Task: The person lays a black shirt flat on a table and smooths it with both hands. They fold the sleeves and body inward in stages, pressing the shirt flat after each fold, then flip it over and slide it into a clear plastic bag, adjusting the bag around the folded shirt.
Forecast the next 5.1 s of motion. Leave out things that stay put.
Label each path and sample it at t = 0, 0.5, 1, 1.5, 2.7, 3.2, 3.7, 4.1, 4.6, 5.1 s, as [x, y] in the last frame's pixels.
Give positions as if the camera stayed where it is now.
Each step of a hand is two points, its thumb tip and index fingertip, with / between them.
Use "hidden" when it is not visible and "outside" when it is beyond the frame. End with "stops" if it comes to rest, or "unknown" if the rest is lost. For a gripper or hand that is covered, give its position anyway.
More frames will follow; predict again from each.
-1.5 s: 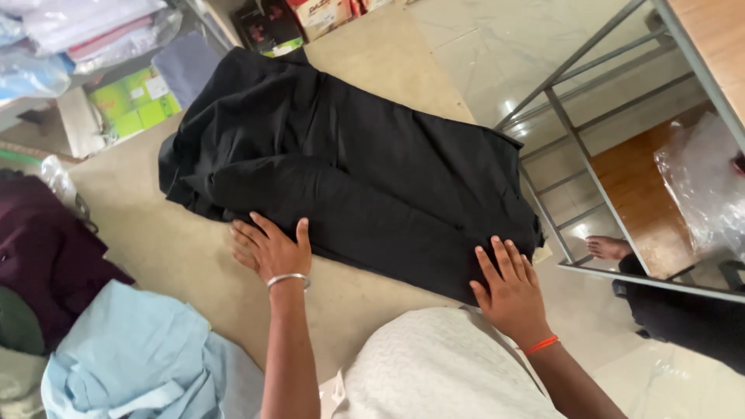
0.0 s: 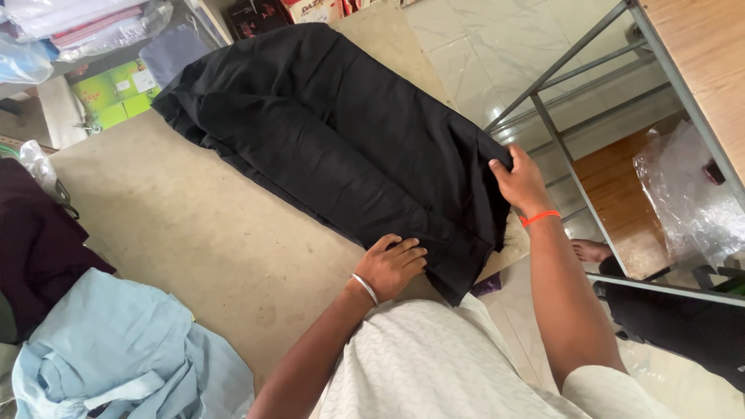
black long-sleeved shirt: [347, 151] [355, 153] [345, 213] [345, 221] [390, 219] [368, 199] [354, 202] [347, 188] [345, 182] [328, 190]
left hand: [420, 270]/[422, 260] [390, 278]/[395, 269] [311, 361]/[328, 360] [311, 379]/[324, 377] [266, 362]/[291, 336] [220, 318]/[244, 288] [200, 298]/[188, 278] [215, 225]/[124, 209] [357, 295]/[315, 251] [261, 301]/[247, 248]
right hand: [492, 160]/[501, 153] [508, 181]/[517, 160] [499, 332]/[476, 286] [365, 150]/[357, 105] [366, 184]/[365, 142] [351, 149]/[349, 115] [351, 138]/[350, 104] [351, 131]/[358, 91] [507, 124]/[495, 137] [491, 198]/[506, 184]

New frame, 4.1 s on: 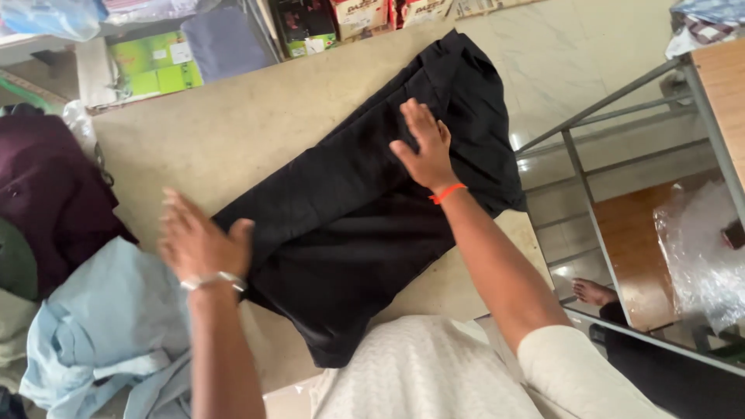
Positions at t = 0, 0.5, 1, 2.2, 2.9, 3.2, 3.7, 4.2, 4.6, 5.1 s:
black long-sleeved shirt: [378, 204] [372, 195] [358, 201] [340, 206] [347, 189] [345, 190] [340, 190] [346, 193] [343, 211] [346, 221]
left hand: [246, 219]/[165, 193] [371, 310]/[336, 259] [275, 299]/[270, 245] [294, 308]/[255, 263] [277, 333]/[262, 297] [259, 331]/[258, 292] [253, 337]/[251, 308] [223, 341]/[229, 321] [215, 348]/[211, 338] [203, 354]/[203, 341]
right hand: [389, 148]/[403, 110] [540, 163]/[525, 173] [516, 235]/[532, 224] [431, 206]/[451, 173] [476, 267]/[520, 219] [482, 303]/[528, 244] [525, 269]/[550, 229] [523, 306]/[543, 237] [528, 284]/[517, 251] [541, 293]/[530, 270]

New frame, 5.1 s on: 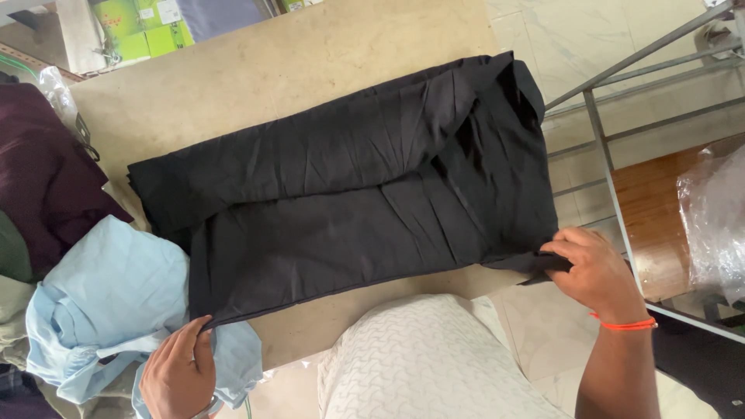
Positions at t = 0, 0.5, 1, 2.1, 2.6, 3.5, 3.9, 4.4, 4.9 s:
black long-sleeved shirt: [352, 194] [357, 187] [367, 163] [364, 153] [359, 155] [357, 162] stops
left hand: [205, 331]/[204, 318] [198, 288]/[195, 280] [199, 193]/[194, 188] [241, 309]/[216, 275] [305, 195]/[272, 171] [195, 242]/[191, 237] [305, 197]/[274, 167] [261, 220]/[214, 212] [255, 228]/[207, 222]
right hand: [556, 272]/[546, 248] [552, 244]/[542, 231] [525, 149]/[518, 121] [424, 133]/[449, 90] [423, 137]/[448, 91] [422, 148]/[451, 96] [427, 149]/[451, 101] [422, 151]/[441, 106] [418, 147]/[433, 101]

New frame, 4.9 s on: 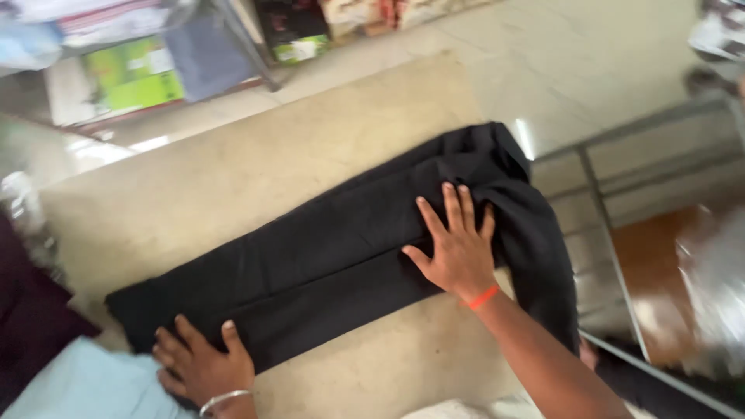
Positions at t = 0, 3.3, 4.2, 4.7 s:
black long-sleeved shirt: [338, 258] [338, 258] [345, 294] [328, 289]
left hand: [224, 324]/[171, 321] [240, 389]/[207, 355] [233, 325]/[180, 311] outside/[311, 361]
right hand: [400, 247]/[416, 198] [414, 279]/[436, 237] outside/[516, 383] outside/[364, 398]

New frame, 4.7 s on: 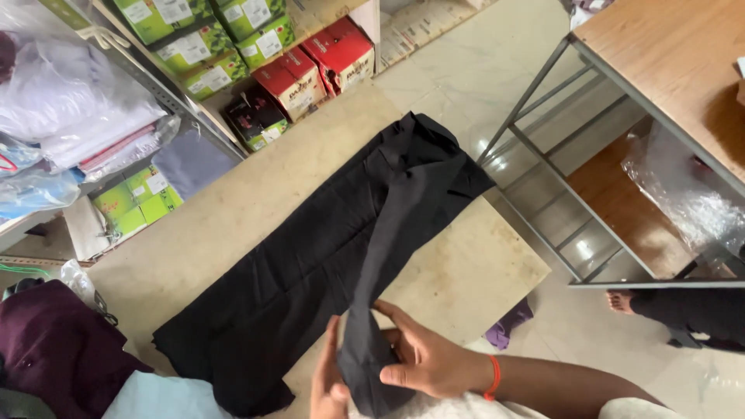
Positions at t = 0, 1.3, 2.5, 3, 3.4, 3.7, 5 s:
black long-sleeved shirt: [326, 256] [334, 264] [341, 251] [356, 225] [364, 210] stops
left hand: [348, 380]/[336, 321] [238, 363]/[175, 341] [336, 378]/[296, 354] [302, 344]/[254, 330] [303, 347]/[273, 333] [337, 340]/[315, 318] [320, 323]/[318, 303]
right hand: [385, 374]/[368, 302] [437, 193]/[438, 174] [375, 198]/[375, 161] [358, 231]/[359, 192] [373, 237]/[376, 198] [402, 339]/[421, 324] [407, 340]/[389, 313]

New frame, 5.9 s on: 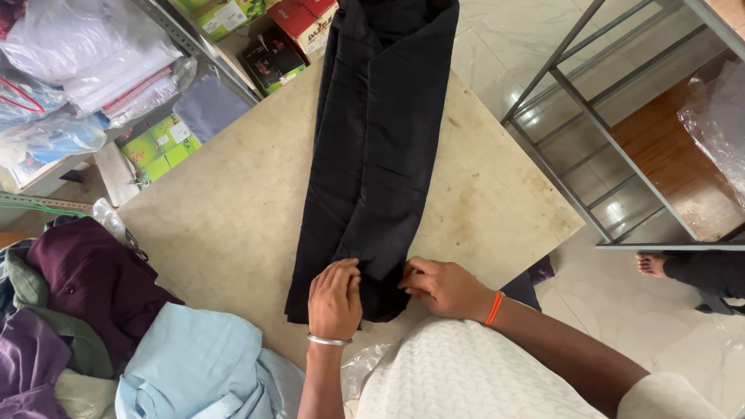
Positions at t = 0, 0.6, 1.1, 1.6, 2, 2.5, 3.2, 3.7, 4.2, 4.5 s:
left hand: [353, 275]/[355, 273] [361, 283]/[363, 278] [371, 289]/[373, 285] [371, 290]/[372, 287] [366, 292]/[368, 289] [366, 296]/[366, 293] [335, 270]/[329, 256] [336, 275]/[334, 258] [336, 296]/[339, 266] [330, 278]/[324, 265]
right hand: [413, 295]/[402, 290] [395, 297]/[408, 290] [404, 284]/[408, 276] [408, 276]/[414, 261] [402, 287]/[391, 275] [401, 290]/[392, 280] [408, 292]/[394, 279] [417, 281]/[403, 272] [404, 304]/[393, 295] [401, 310]/[395, 300]

